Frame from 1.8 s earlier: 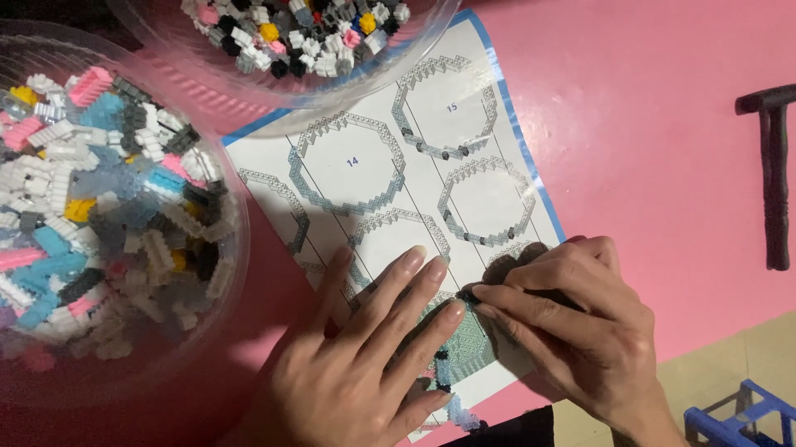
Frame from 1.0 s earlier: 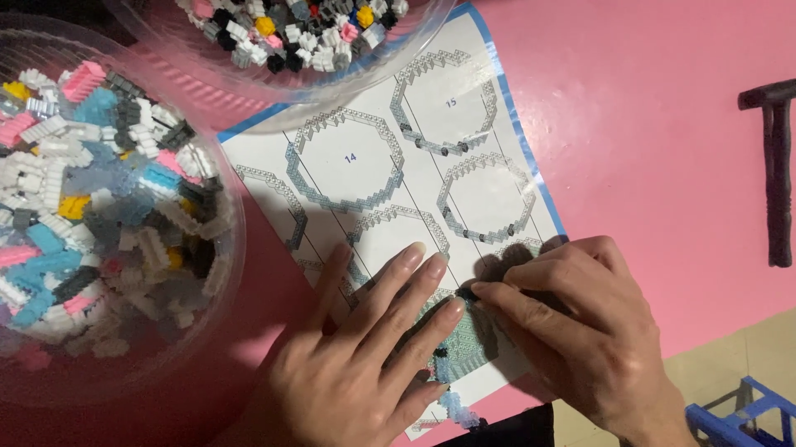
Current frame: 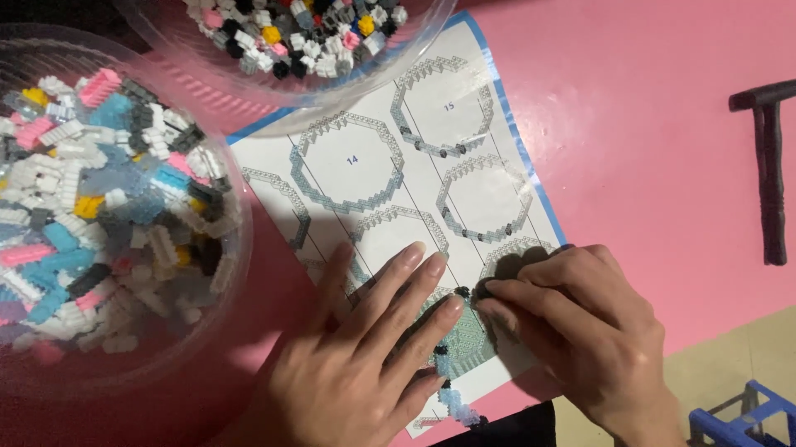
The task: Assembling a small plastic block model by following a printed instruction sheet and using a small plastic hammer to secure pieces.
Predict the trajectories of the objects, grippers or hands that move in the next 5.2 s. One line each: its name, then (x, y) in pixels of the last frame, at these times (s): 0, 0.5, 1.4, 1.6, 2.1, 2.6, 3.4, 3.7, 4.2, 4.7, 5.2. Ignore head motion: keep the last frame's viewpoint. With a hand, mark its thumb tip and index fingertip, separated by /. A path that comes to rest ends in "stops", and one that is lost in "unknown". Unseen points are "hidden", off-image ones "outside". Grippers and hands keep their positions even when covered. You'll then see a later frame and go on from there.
left hand: (443, 391)/(445, 304) (444, 381)/(445, 298) (443, 360)/(449, 293) (442, 381)/(443, 306) (441, 370)/(444, 304) (451, 377)/(452, 298) (445, 384)/(448, 300) (445, 382)/(447, 302) (428, 387)/(441, 293) (429, 381)/(445, 297) (442, 399)/(449, 304)
right hand: (484, 309)/(498, 282) (492, 310)/(494, 274) (486, 314)/(484, 279) (484, 314)/(484, 278) (490, 314)/(483, 275) (484, 307)/(482, 274) (488, 317)/(484, 274) (497, 320)/(482, 280) (488, 322)/(493, 300) (502, 321)/(500, 289) (768, 219)/(794, 227)

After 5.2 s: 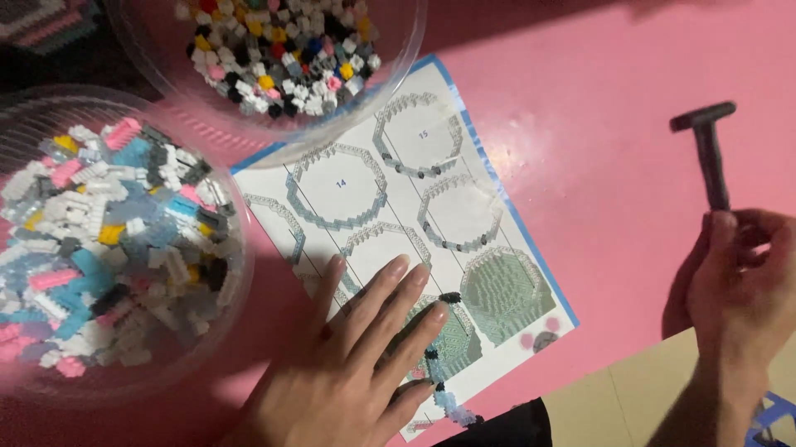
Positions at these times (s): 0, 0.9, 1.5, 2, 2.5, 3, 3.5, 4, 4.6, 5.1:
small black plastic hammer: (711, 168) (541, 330) (645, 227) (628, 213) stops
curved blue and black block assembly: (434, 368) (434, 369) (429, 394) (430, 393) (430, 355) (441, 300) (439, 298) (441, 297) (436, 304) (435, 302)
left hand: (432, 399)/(433, 309) (426, 404)/(436, 324) (426, 408)/(412, 365) (430, 395)/(410, 315) (436, 430)/(403, 307) (425, 391)/(383, 274) (422, 385)/(392, 269) (425, 383)/(434, 295) (419, 386)/(378, 280) (418, 386)/(377, 276)
right hand: (718, 221)/(741, 227) (569, 355)/(581, 354) (664, 282)/(667, 278) (569, 327)/(591, 313) (474, 384)/(505, 362) (509, 314)/(531, 279) (512, 305)/(518, 282) (487, 322)/(484, 293) (478, 337)/(475, 301) (511, 322)/(507, 297)

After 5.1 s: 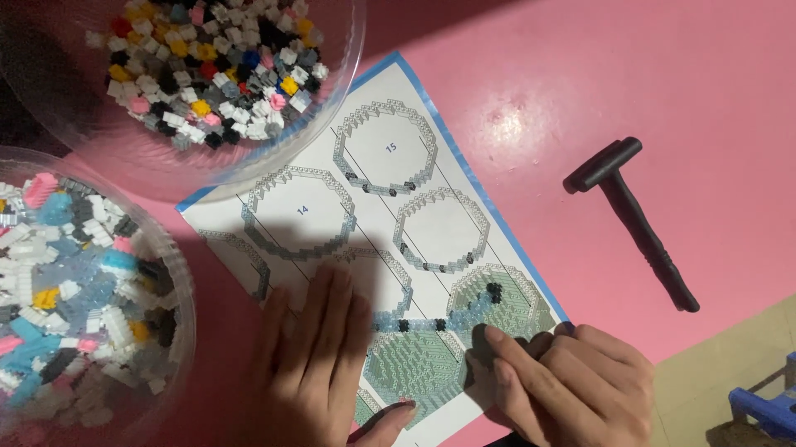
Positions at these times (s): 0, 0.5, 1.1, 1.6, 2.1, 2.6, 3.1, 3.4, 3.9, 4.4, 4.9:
left hand: (406, 415)/(356, 303) (407, 414)/(355, 303) (404, 413)/(354, 303) (404, 411)/(351, 305) (404, 409)/(351, 306) (406, 406)/(351, 305) (407, 405)/(353, 302) (408, 402)/(353, 301) (408, 401)/(350, 297) (437, 427)/(440, 317) (426, 439)/(424, 321)
right hand: (501, 349)/(495, 324) (493, 343)/(484, 319) (499, 337)/(491, 315) (505, 338)/(494, 313) (507, 336)/(497, 308) (510, 332)/(502, 307) (502, 328)/(494, 296) (503, 331)/(508, 293) (486, 327)/(490, 287) (479, 338)/(474, 300) (428, 353)/(396, 334)

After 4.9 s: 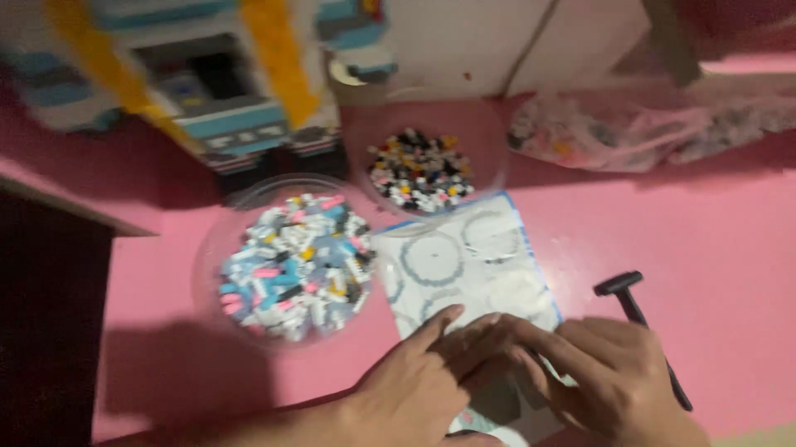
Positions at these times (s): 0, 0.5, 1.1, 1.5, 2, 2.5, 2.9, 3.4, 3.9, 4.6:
left hand: (490, 445)/(507, 345) (467, 410)/(479, 382) (477, 402)/(489, 369) (479, 407)/(496, 360) (474, 394)/(490, 334) (466, 411)/(488, 356) (471, 402)/(492, 343) (468, 409)/(490, 348) (467, 408)/(486, 338) (480, 413)/(492, 362)
right hand: (521, 348)/(513, 320) (333, 272)/(328, 242) (361, 233)/(354, 215) (334, 264)/(324, 231) (350, 259)/(331, 219) (372, 306)/(377, 282) (366, 308)/(353, 274) (348, 283)/(333, 262) (354, 272)/(338, 238) (346, 323)/(325, 288)

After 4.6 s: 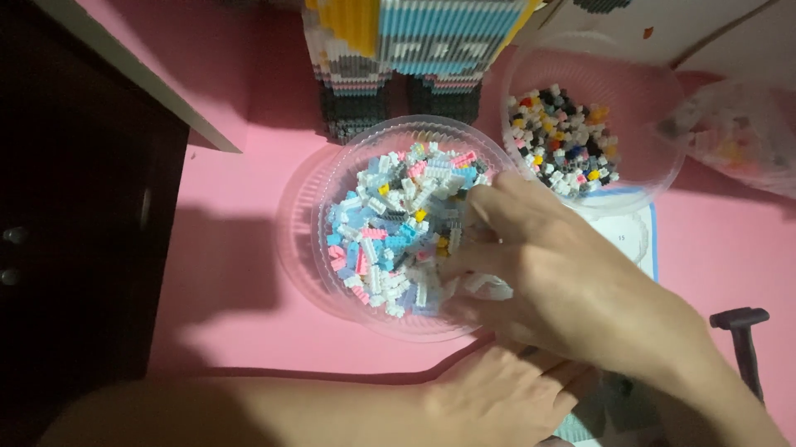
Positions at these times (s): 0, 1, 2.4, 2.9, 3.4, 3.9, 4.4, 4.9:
curved blue and black block assembly: hidden (551, 371) (551, 371) (551, 371) (551, 371) (551, 371) (560, 383) (579, 397)
small translucent blue block: hidden (514, 312) hidden hidden (622, 294) (621, 275) (616, 272) (621, 281)
left hand: (565, 423)/(581, 370) (514, 376)/(536, 315) (446, 300)/(442, 281) outside outside/(580, 446) (528, 392)/(553, 379) (522, 403)/(551, 385) (557, 404)/(591, 383)
right hand: (466, 312)/(445, 265) (542, 327)/(516, 304) (485, 285)/(498, 236) (689, 236)/(641, 184) (655, 309)/(629, 288) (657, 291)/(645, 271) (649, 284)/(636, 266) (655, 297)/(654, 278)

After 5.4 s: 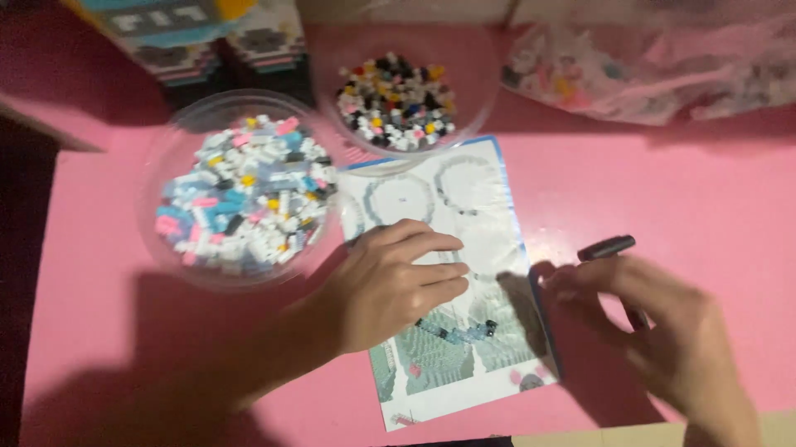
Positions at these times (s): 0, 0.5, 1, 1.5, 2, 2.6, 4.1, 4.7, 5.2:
small black plastic hammer: (634, 310) (634, 310) (634, 310) (634, 310) (634, 310) (634, 310) (640, 300) (560, 422) (568, 437)
curved blue and black block assembly: (435, 330) (479, 330) (491, 320) (493, 318) (495, 315) (494, 316) (495, 320) (493, 322) (490, 324)
small translucent blue block: (547, 283) (540, 306) (533, 327) (527, 323) (509, 316) (506, 316) stops
left hand: (439, 293)/(455, 285) (465, 340)/(483, 300) (451, 413)/(487, 326) (462, 397)/(487, 320) (468, 387)/(486, 319) (468, 387)/(482, 319) (461, 397)/(485, 317) (455, 399)/(483, 323) (456, 401)/(480, 325)
right hand: (570, 311)/(561, 284) (530, 348)/(556, 293) (538, 346)/(549, 320) (529, 339)/(540, 313) (511, 332)/(522, 305) (509, 333)/(518, 309) (659, 345)/(685, 341) outside (606, 446)/(613, 444)

